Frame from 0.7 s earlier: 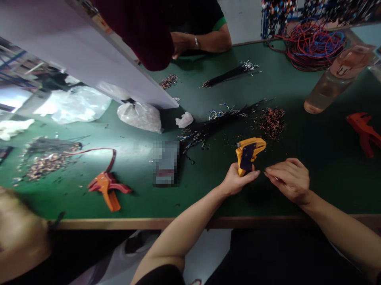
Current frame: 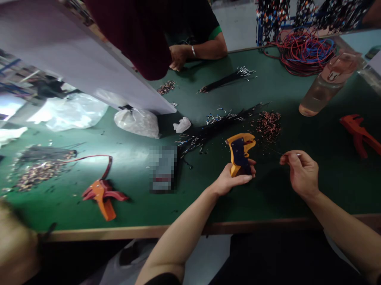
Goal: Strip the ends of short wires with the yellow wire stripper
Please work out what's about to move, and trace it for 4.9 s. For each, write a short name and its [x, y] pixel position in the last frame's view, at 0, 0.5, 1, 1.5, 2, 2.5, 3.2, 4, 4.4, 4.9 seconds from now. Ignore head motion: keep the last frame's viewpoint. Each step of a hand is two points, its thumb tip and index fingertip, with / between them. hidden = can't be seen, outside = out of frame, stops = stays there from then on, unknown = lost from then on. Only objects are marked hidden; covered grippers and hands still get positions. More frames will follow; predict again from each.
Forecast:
yellow and navy wire stripper: [239, 153] [249, 161] [252, 165] [252, 167] [238, 154] [246, 157] [250, 159] [248, 160] [249, 161] [242, 155]
short black wire: [281, 157] [280, 158] [278, 159] [278, 160] [281, 158] [274, 162] [264, 173] [263, 176] [263, 176] [279, 161]
left hand: [252, 179]/[254, 164] [256, 190]/[260, 173] [259, 191]/[261, 180] [263, 189]/[254, 188] [255, 175]/[247, 176] [257, 185]/[259, 168] [261, 186]/[262, 171] [263, 180]/[256, 182] [262, 179]/[249, 184] [255, 182]/[257, 170]
right hand: [289, 153]/[284, 156] [288, 150]/[284, 156] [285, 151]/[281, 157] [285, 151]/[282, 158] [287, 149]/[284, 155] [277, 162]/[275, 161] [266, 174]/[261, 177] [265, 177]/[260, 180] [264, 177]/[261, 180] [284, 158]/[280, 160]

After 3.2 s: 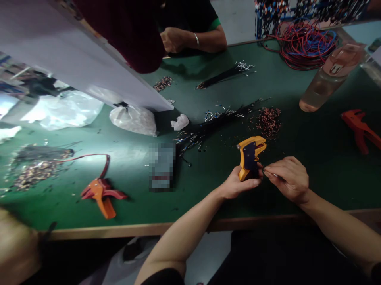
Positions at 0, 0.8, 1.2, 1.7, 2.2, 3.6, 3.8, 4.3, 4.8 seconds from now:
yellow and navy wire stripper: [249, 156] [248, 157] [248, 158] [242, 153] [251, 161] [254, 165] [254, 165] [255, 168] [250, 160]
short black wire: [264, 170] [263, 174] [263, 174] [279, 158] stops
left hand: [261, 183]/[261, 168] [263, 178]/[256, 179] [262, 176]/[249, 182] [255, 180]/[257, 167] [257, 190]/[263, 174] [262, 189]/[259, 184] [262, 190]/[259, 184] [264, 190]/[256, 188] [263, 180]/[252, 183]
right hand: [266, 172]/[260, 174] [265, 174]/[260, 178] [264, 174]/[261, 177] [285, 155]/[280, 157] [286, 148]/[282, 154] stops

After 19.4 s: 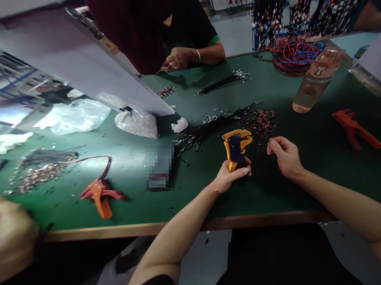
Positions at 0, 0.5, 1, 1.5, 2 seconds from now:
yellow and navy wire stripper: [236, 148] [242, 151] stops
short black wire: [268, 144] [262, 151] [257, 158] stops
left hand: [251, 170]/[249, 163] [256, 176]/[255, 162] [257, 176]/[255, 168] stops
right hand: [269, 140]/[269, 147] [262, 151]/[263, 155] [256, 159]/[257, 163] stops

